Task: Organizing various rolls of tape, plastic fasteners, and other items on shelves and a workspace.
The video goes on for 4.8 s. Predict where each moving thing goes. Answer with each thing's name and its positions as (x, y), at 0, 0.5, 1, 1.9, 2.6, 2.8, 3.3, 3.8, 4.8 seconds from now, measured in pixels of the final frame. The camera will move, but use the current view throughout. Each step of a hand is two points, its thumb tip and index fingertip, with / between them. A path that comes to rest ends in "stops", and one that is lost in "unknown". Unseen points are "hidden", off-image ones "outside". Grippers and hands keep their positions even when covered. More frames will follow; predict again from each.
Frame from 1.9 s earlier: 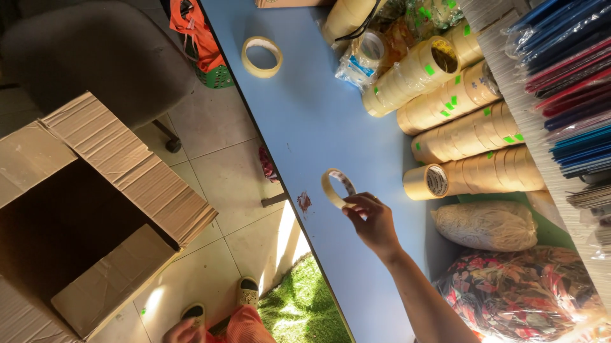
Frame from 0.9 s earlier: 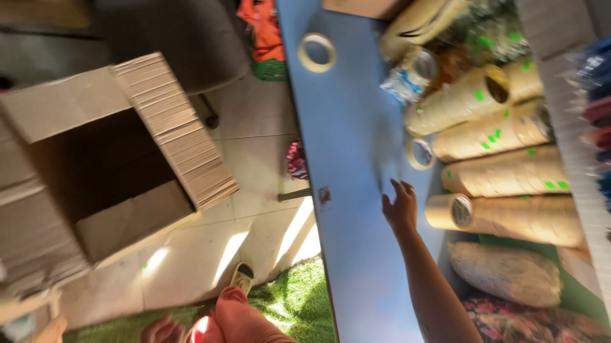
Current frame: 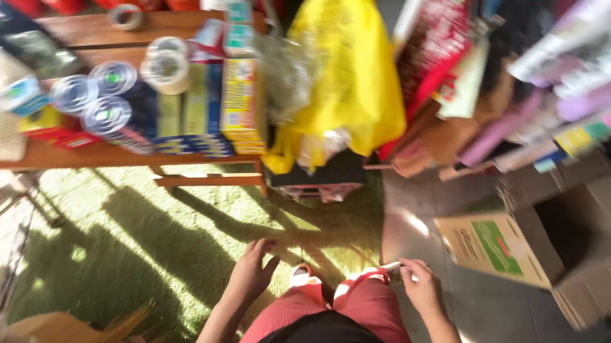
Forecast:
wrapped masking tape stack with green stickers: (167, 51) (167, 51) (167, 51) (210, 88) (198, 77) (183, 54) (254, 147) (367, 282) outside
pair of masking tape rolls: (166, 71) (166, 71) (171, 70) hidden (237, 194) (249, 197) (277, 162) outside outside
left hand: (280, 259)/(277, 244) (200, 259)/(193, 247) (103, 195)/(93, 185) (195, 75)/(195, 76) (183, 72)/(180, 73) (170, 45)/(173, 53) (258, 119)/(271, 132) (410, 279)/(427, 292) outside
right hand: (407, 267)/(405, 258) (285, 191)/(282, 182) (166, 96)/(156, 68) (253, 184)/(274, 170) (228, 192)/(250, 181) (242, 195)/(264, 187) (243, 170)/(296, 160) outside outside

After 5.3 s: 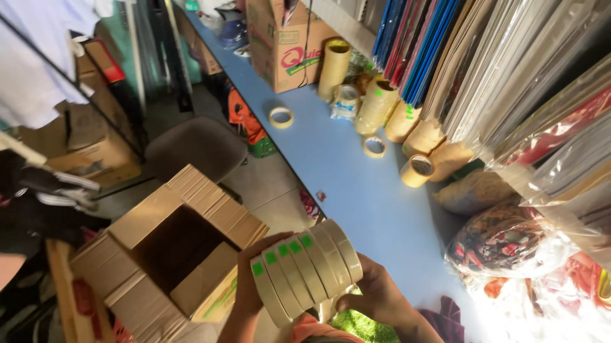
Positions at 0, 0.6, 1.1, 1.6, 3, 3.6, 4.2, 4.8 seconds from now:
wrapped masking tape stack with green stickers: (291, 276) (301, 228) (344, 195) (351, 181) (316, 142) stops
pair of masking tape rolls: (338, 252) (332, 216) (348, 188) (339, 171) (308, 165) stops
short stack of blue-printed tape rolls: hidden hidden (414, 87) (414, 87) (419, 81) (371, 129) (364, 168) (368, 177)
left hand: (287, 256)/(294, 239) (284, 210)/(299, 204) (329, 176)/(331, 169) (340, 165)/(335, 161) (290, 147)/(293, 141) (291, 148)/(295, 143) (292, 148)/(296, 145) (293, 148)/(297, 147)
right hand: (336, 302)/(332, 281) (330, 219)/(326, 206) (359, 193)/(356, 187) (328, 185)/(343, 167) (418, 95)/(429, 85) (371, 147)/(380, 141) (359, 184)/(366, 177) (367, 189)/(372, 189)

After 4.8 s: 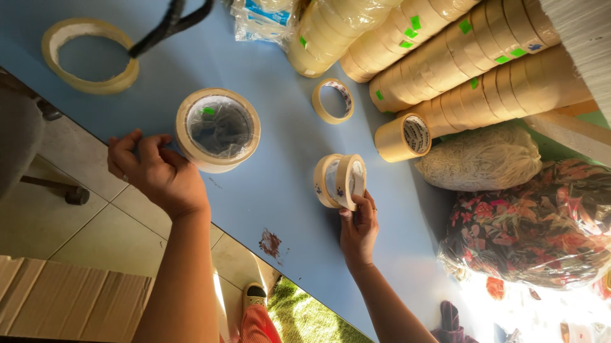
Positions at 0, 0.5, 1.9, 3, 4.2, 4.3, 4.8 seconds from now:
short stack of blue-printed tape rolls: (340, 181) (336, 181) (332, 179) (369, 139) outside stops
plastic-wrapped wide tape roll: hidden hidden outside (287, 133) stops
left hand: (162, 152)/(172, 147) (160, 158)/(117, 152) (165, 154)/(169, 180) stops
right hand: (342, 206)/(348, 199) (328, 202)/(341, 197) (428, 8)/outside (341, 159)/(367, 154) (258, 168)/(287, 128) (261, 159)/(288, 135) (265, 159)/(310, 130)

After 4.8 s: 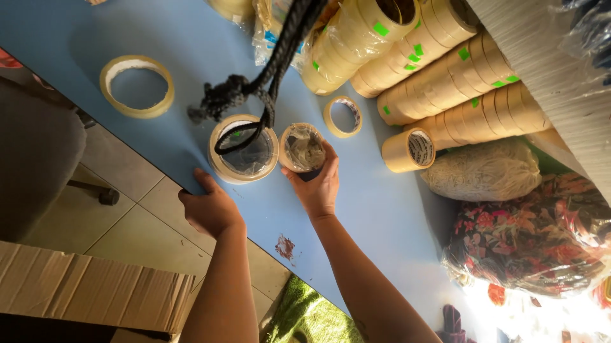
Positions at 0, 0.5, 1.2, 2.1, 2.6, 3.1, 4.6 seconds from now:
wrapped masking tape stack with green stickers: (243, 148) (243, 148) (243, 148) (256, 142) (273, 128) (313, 132) (302, 143)
pair of masking tape rolls: (229, 179) (229, 179) (229, 179) (234, 161) (241, 162) (269, 158) (275, 160)
plastic-wrapped wide tape roll: (303, 149) (301, 148) (432, 146) stops
right hand: (281, 170)/(322, 144) (284, 171)/(320, 155) (404, 154)/(453, 150) (235, 180)/(296, 131) (277, 158)/(301, 123) (308, 167)/(343, 128) (435, 39)/(448, 8)

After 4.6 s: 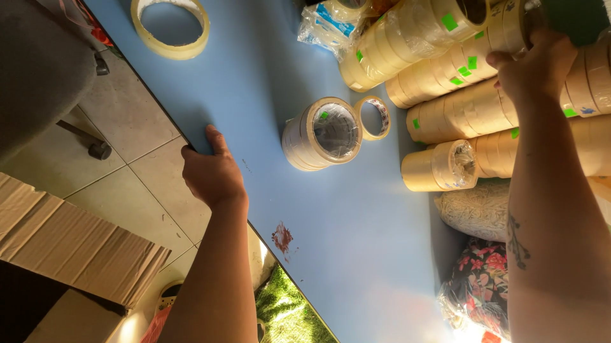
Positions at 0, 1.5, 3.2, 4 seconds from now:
wrapped masking tape stack with green stickers: (327, 132) (343, 123) hidden (518, 45)
pair of masking tape rolls: (294, 144) (305, 129) hidden (476, 64)
short stack of blue-printed tape rolls: (516, 26) (355, 209) stops
right hand: (491, 59)/(512, 30) (302, 145)/(372, 133) unknown

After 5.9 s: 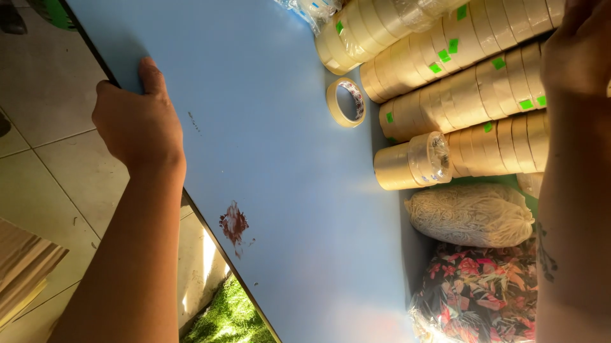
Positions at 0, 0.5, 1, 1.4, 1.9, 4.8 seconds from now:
left hand: (147, 63)/(140, 97) (151, 64)/(141, 98) (155, 66)/(145, 99) (153, 64)/(143, 100) (155, 65)/(144, 98) outside

